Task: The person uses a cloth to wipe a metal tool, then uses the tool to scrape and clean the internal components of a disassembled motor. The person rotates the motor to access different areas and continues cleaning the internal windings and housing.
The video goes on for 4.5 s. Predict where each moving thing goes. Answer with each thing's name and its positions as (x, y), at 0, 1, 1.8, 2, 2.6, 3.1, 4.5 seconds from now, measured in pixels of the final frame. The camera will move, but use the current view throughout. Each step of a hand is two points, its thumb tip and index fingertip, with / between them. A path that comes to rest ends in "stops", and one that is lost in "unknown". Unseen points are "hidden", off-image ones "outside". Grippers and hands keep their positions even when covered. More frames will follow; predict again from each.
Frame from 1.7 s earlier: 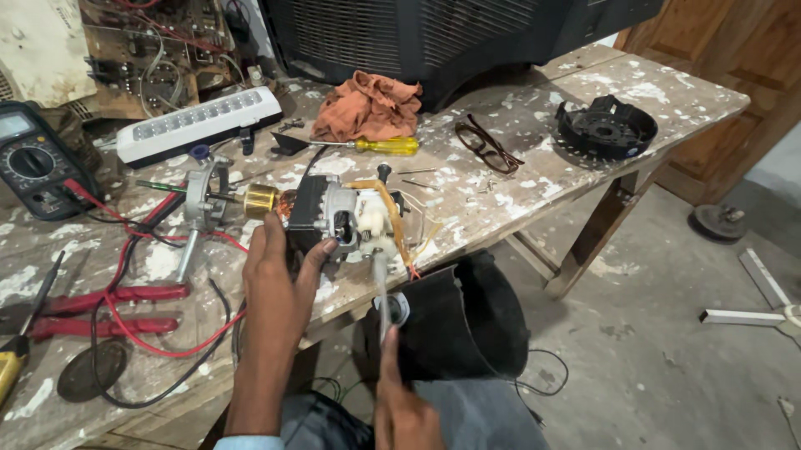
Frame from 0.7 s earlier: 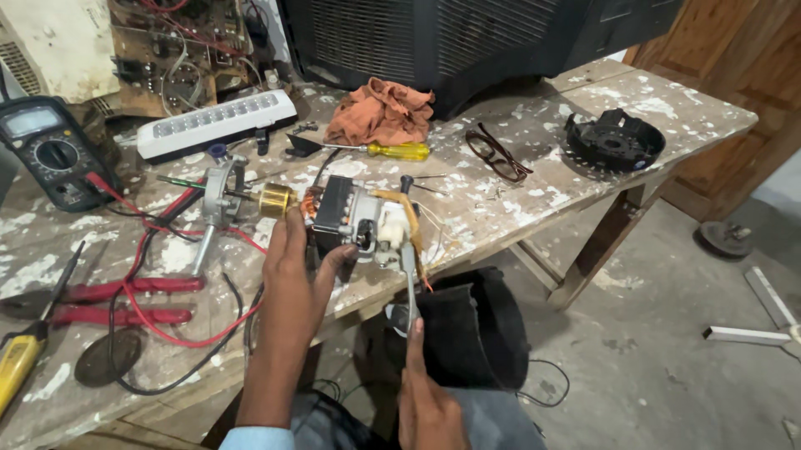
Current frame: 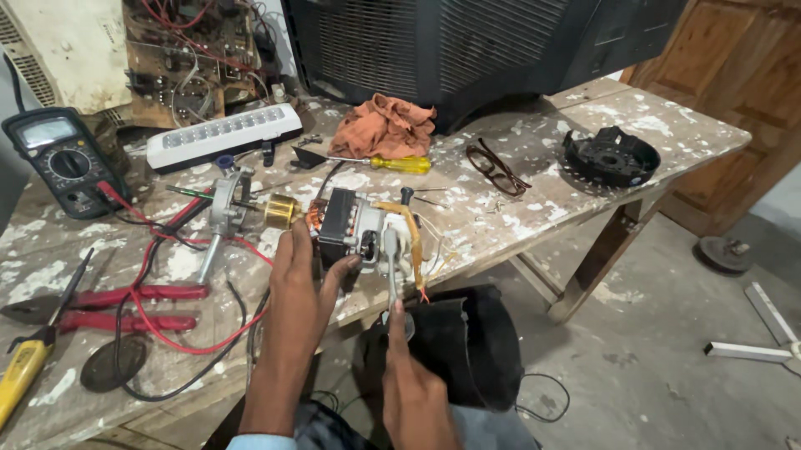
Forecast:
grey toothbrush: (392, 283) (396, 298) (397, 288) (397, 314) (399, 302) (391, 302) (439, 280)
right hand: (395, 378)/(400, 321) (399, 379)/(411, 323) (396, 376)/(408, 326) (398, 392)/(406, 337) (399, 388)/(407, 339) (402, 394)/(400, 349) (528, 311)/(473, 280)

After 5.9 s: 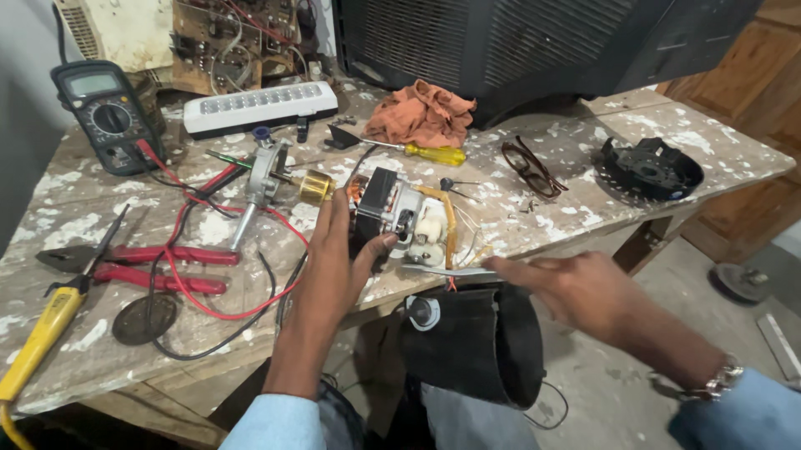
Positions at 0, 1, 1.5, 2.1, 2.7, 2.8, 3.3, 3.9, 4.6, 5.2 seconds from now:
grey toothbrush: (461, 271) (466, 277) (466, 283) (475, 284) (482, 279) (502, 274) (496, 276) (468, 274) (483, 259) (489, 299)
electric motor with white gearbox: (397, 214) (398, 214) (399, 214) (399, 215) (395, 215) (396, 214) (397, 213) (396, 214) (383, 217) (380, 217)
right hand: (551, 295)/(498, 258) (548, 309)/(500, 257) (552, 327)/(496, 266) (557, 330)/(508, 269) (576, 311)/(519, 263) (586, 306)/(539, 265) (566, 294)/(527, 258) (552, 294)/(507, 261) (510, 318)/(524, 324) (516, 365)/(541, 330)

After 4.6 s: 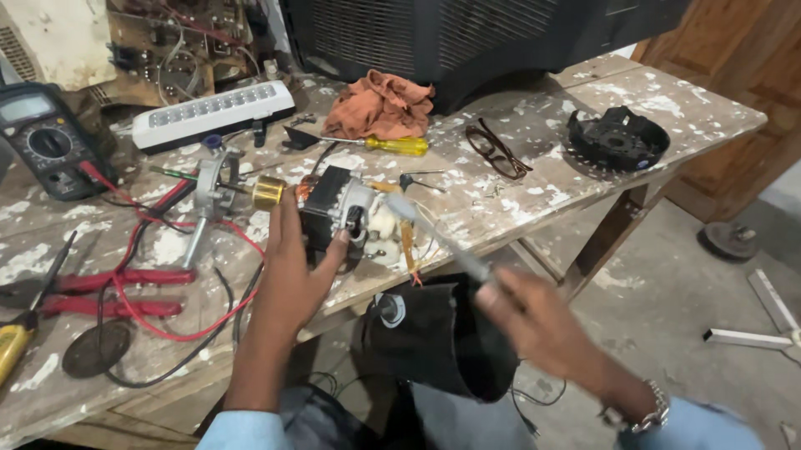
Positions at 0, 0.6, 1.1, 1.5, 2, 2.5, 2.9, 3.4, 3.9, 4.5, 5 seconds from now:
grey toothbrush: (451, 246) (462, 286) (454, 157) (500, 93) (481, 190) (420, 182) (448, 153) (466, 194) (506, 195) (374, 248) (384, 263)
electric motor with white gearbox: (345, 214) (342, 214) (344, 208) (347, 209) (325, 208) (265, 222) (306, 224) (318, 221) (323, 217) stops
black plastic housing with dial: (441, 337) (451, 323) (534, 212) (556, 149) (539, 188) (455, 166) (439, 163) (446, 168) (447, 283) stops
left hand: (346, 240)/(285, 186) (361, 235)/(283, 183) (336, 221)/(282, 187) (339, 219)/(285, 185) (312, 215)/(268, 184) (239, 231)/(218, 199) (267, 230)/(268, 215) (268, 222)/(302, 222) (275, 213)/(308, 211) (274, 201)/(285, 200) (276, 197)/(282, 201)
right hand: (481, 304)/(498, 308) (494, 350)/(516, 313) (530, 169)/(531, 154) (564, 108)/(558, 76) (571, 151)/(544, 137) (496, 126)/(474, 128) (511, 109)/(480, 88) (525, 145)/(524, 141) (511, 253)/(512, 235) (393, 297)/(383, 325) (413, 298)/(416, 346)

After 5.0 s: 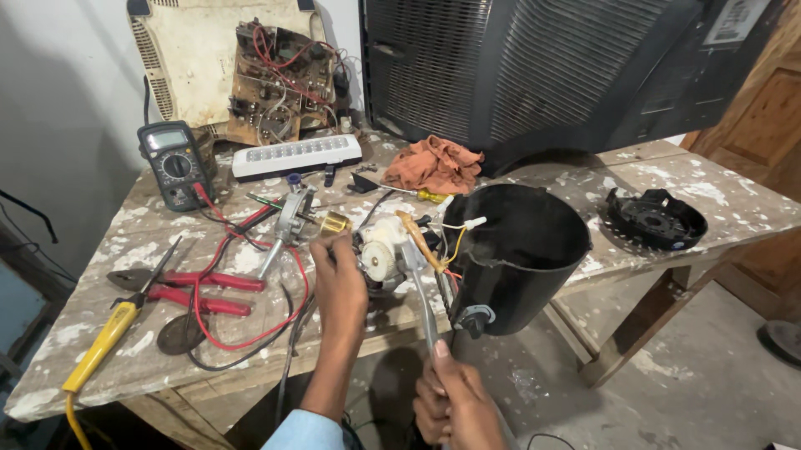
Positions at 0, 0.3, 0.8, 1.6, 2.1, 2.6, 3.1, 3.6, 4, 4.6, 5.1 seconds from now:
grey toothbrush: (423, 306) (416, 306) (410, 303) (404, 308) (408, 336) (388, 344) (399, 328) (388, 310) (387, 303) (394, 345) (416, 317)
electric motor with white gearbox: (379, 256) (379, 258) (381, 256) (376, 255) (379, 254) (373, 254) (374, 257) (368, 253) (371, 261) (377, 265) (388, 275)
left hand: (340, 236)/(343, 239) (339, 238)/(342, 240) (342, 236)/(344, 242) (337, 236)/(343, 237) (340, 236)/(341, 232) (337, 235)/(344, 234) (335, 239)/(340, 231) (329, 239)/(327, 232) (336, 238)/(340, 229) (339, 241)/(346, 234) (355, 243)/(353, 245)
right hand: (445, 343)/(443, 390) (434, 345)/(432, 391) (422, 338)/(419, 383) (410, 350)/(405, 386) (410, 384)/(403, 426) (396, 378)/(382, 407) (402, 364)/(387, 407) (395, 355)/(385, 403) (401, 344)/(394, 396) (404, 391)/(395, 432) (422, 355)/(400, 403)

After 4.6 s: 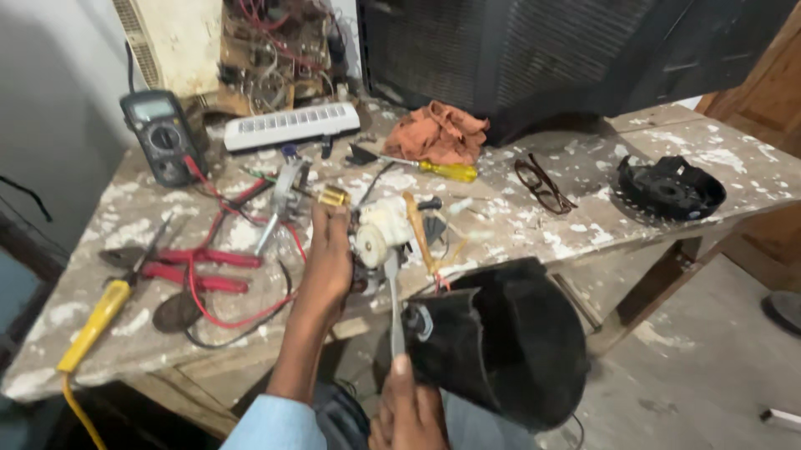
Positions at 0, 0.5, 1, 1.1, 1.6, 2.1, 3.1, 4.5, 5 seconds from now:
grey toothbrush: (397, 319) (419, 291) (426, 306) (425, 287) (424, 285) (402, 307) (402, 308) (389, 322) (390, 331)
electric motor with white gearbox: (378, 238) (389, 248) (394, 246) (395, 244) (395, 237) (384, 232) (382, 234) (382, 228) (381, 226)
left hand: (338, 213)/(345, 206) (354, 215)/(353, 218) (356, 213)/(355, 219) (357, 213)/(355, 219) (357, 213)/(356, 210) (345, 208)/(351, 214) (341, 208)/(348, 204) stops
right hand: (408, 364)/(398, 404) (425, 329)/(404, 377) (429, 335)/(410, 386) (430, 327)/(408, 373) (425, 332)/(405, 376) (405, 352)/(383, 389) (407, 335)/(390, 383) (390, 360)/(373, 399) (391, 364)/(378, 399)

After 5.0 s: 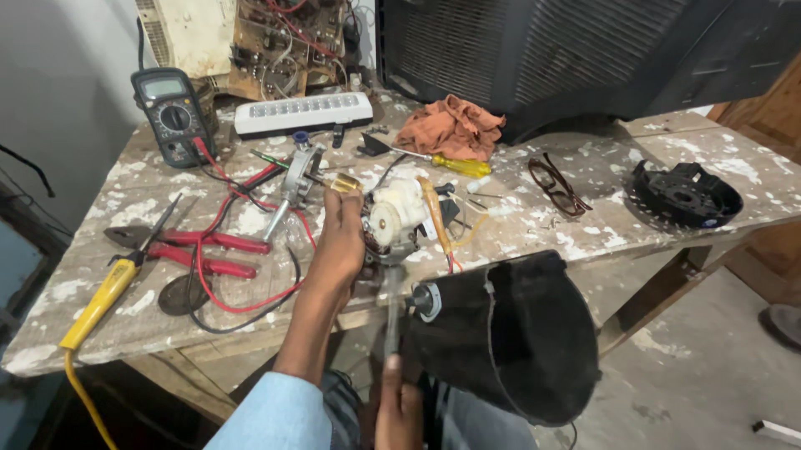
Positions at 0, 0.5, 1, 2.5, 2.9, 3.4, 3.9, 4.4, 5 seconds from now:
grey toothbrush: (393, 325) (395, 368) (493, 224) (452, 178) (485, 188) (478, 193) (471, 204) (481, 188) (467, 178)
electric motor with white gearbox: (390, 219) (390, 226) (390, 235) (383, 238) (385, 238) (383, 238) (383, 239) (379, 239) (371, 239)
left hand: (350, 193)/(357, 189) (357, 194)/(361, 197) (358, 203)/(351, 197) (354, 202)/(362, 200) (355, 203)/(364, 209) (353, 203)/(363, 205) (353, 204)/(365, 206) (348, 204)/(358, 213) (344, 202)/(347, 220)
right hand: (393, 358)/(377, 393) (452, 377)/(444, 413) (519, 256)/(534, 265) (454, 203)/(454, 231) (453, 209)/(447, 214) (452, 206)/(454, 218) (453, 217)/(446, 212) (448, 222)/(447, 221) (450, 197)/(461, 232)

